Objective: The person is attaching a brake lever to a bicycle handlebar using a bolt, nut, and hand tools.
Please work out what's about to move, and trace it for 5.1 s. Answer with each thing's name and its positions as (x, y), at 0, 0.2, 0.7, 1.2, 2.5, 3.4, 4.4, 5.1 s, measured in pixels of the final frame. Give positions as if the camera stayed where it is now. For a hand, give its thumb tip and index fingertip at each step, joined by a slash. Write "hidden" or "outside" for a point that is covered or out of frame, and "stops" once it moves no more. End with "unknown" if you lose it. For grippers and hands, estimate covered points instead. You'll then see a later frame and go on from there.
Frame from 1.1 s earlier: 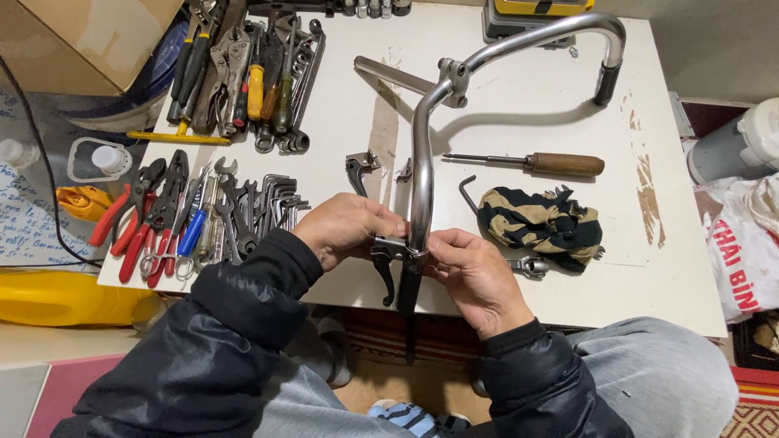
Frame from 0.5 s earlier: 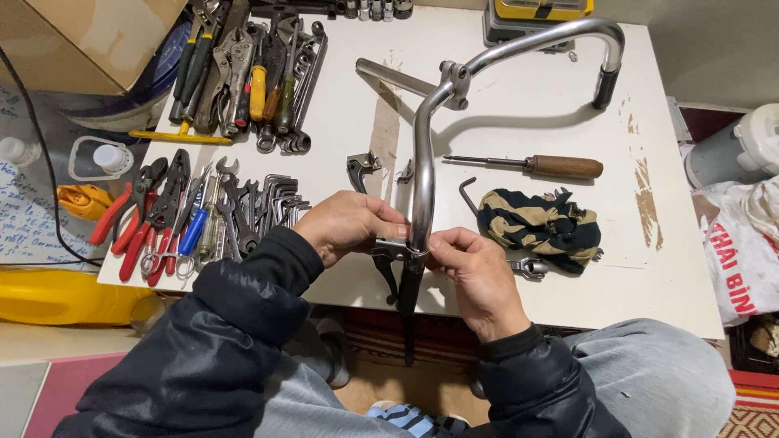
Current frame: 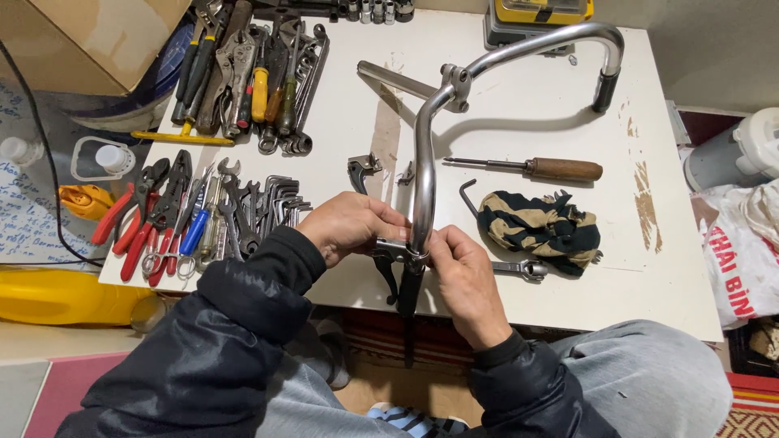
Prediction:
right hand: (433, 234)/(422, 255) (434, 231)/(423, 256) (434, 230)/(423, 259) (429, 232)/(422, 251) (434, 237)/(426, 240) (433, 241)/(426, 242) (436, 245)/(424, 249) (434, 235)/(427, 235)

